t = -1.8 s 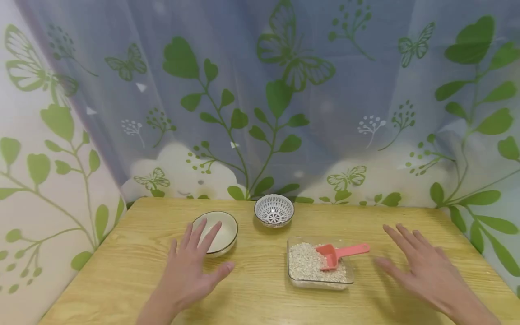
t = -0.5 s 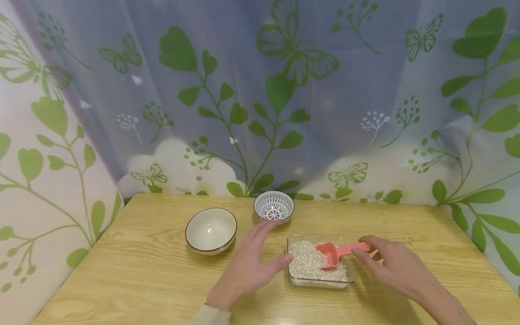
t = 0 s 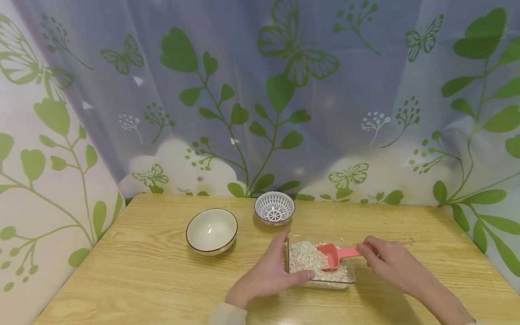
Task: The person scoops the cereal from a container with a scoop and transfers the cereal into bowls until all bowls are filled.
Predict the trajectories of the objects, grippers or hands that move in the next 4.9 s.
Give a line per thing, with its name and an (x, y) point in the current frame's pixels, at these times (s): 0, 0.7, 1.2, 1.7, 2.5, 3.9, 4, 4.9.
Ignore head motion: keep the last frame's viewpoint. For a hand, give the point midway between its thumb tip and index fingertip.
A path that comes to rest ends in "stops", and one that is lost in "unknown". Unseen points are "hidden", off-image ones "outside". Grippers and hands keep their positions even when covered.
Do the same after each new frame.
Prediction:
right hand: (355, 247) (351, 253) (345, 254) (341, 255) (350, 255) (361, 257) (361, 257) (359, 267)

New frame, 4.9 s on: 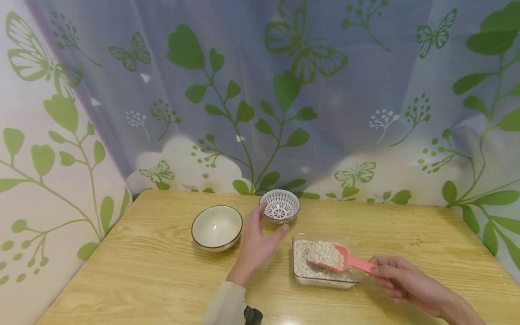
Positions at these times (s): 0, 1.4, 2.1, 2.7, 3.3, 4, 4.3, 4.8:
pink plastic scoop: (344, 259) (336, 213) (322, 200) (308, 197) (299, 199) (295, 196) (295, 196) (303, 197)
left hand: (276, 211) (279, 198) stops
right hand: (365, 266) (356, 227) (338, 211) (321, 205) (314, 205) (308, 206) (310, 207) (317, 206)

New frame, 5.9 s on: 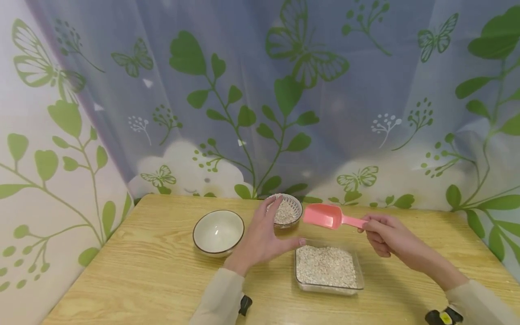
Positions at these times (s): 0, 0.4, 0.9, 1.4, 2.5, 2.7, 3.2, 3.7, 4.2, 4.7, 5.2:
pink plastic scoop: (336, 218) (349, 235) (357, 251) (363, 259) (346, 270) (344, 270) (346, 269) (348, 264) (354, 251) (354, 243) (354, 223)
left hand: (293, 215) (308, 237) (312, 251) stops
right hand: (355, 224) (370, 236) (381, 248) (385, 249) (363, 265) (362, 268) (366, 270) (369, 268) (374, 263) (375, 254) (376, 237)

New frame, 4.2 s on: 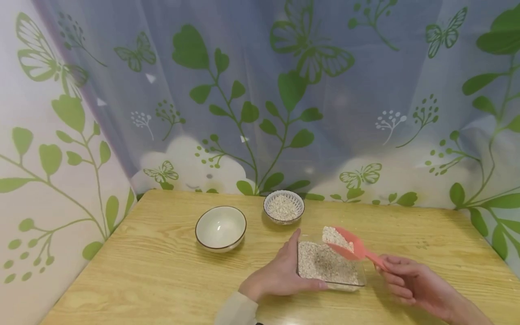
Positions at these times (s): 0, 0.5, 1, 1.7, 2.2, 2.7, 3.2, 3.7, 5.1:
pink plastic scoop: (356, 248) (356, 241) (357, 221) (348, 203) (332, 193) (316, 193) (308, 200) (304, 202) (311, 199)
left hand: (309, 246) (303, 237) (283, 210) (280, 201) stops
right hand: (376, 260) (378, 252) (378, 234) (367, 216) (348, 205) (332, 203) (324, 204) (319, 204) (326, 202)

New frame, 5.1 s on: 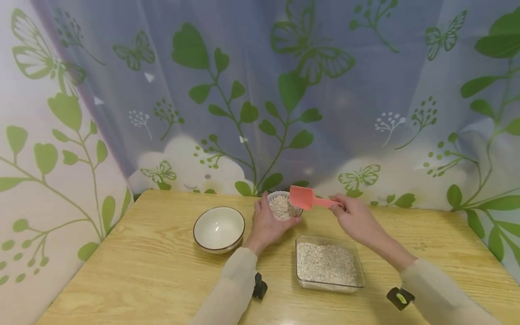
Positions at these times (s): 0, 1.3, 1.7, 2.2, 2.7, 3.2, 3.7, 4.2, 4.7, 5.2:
pink plastic scoop: (310, 200) (348, 229) (355, 238) (360, 247) (363, 249) (356, 249) (348, 253) (343, 255) (339, 257) (344, 258)
left hand: (280, 202) (304, 226) (308, 238) (310, 247) stops
right hand: (325, 203) (369, 230) (377, 237) (381, 242) (379, 241) (373, 243) (365, 249) (358, 251) (353, 252) (362, 256)

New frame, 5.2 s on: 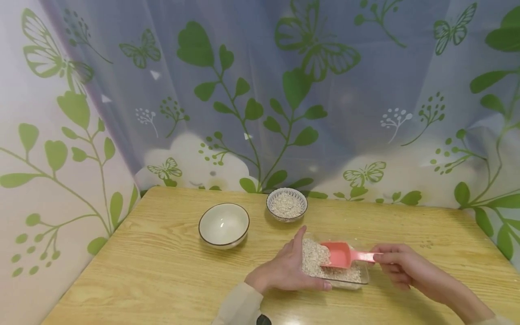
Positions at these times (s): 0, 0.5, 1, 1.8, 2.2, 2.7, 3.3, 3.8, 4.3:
pink plastic scoop: (348, 255) (352, 250) (360, 237) (354, 217) (346, 205) (330, 196) (306, 196) stops
right hand: (367, 253) (374, 252) (380, 243) (376, 227) (364, 214) (345, 202) (319, 197) (320, 198) (323, 199)

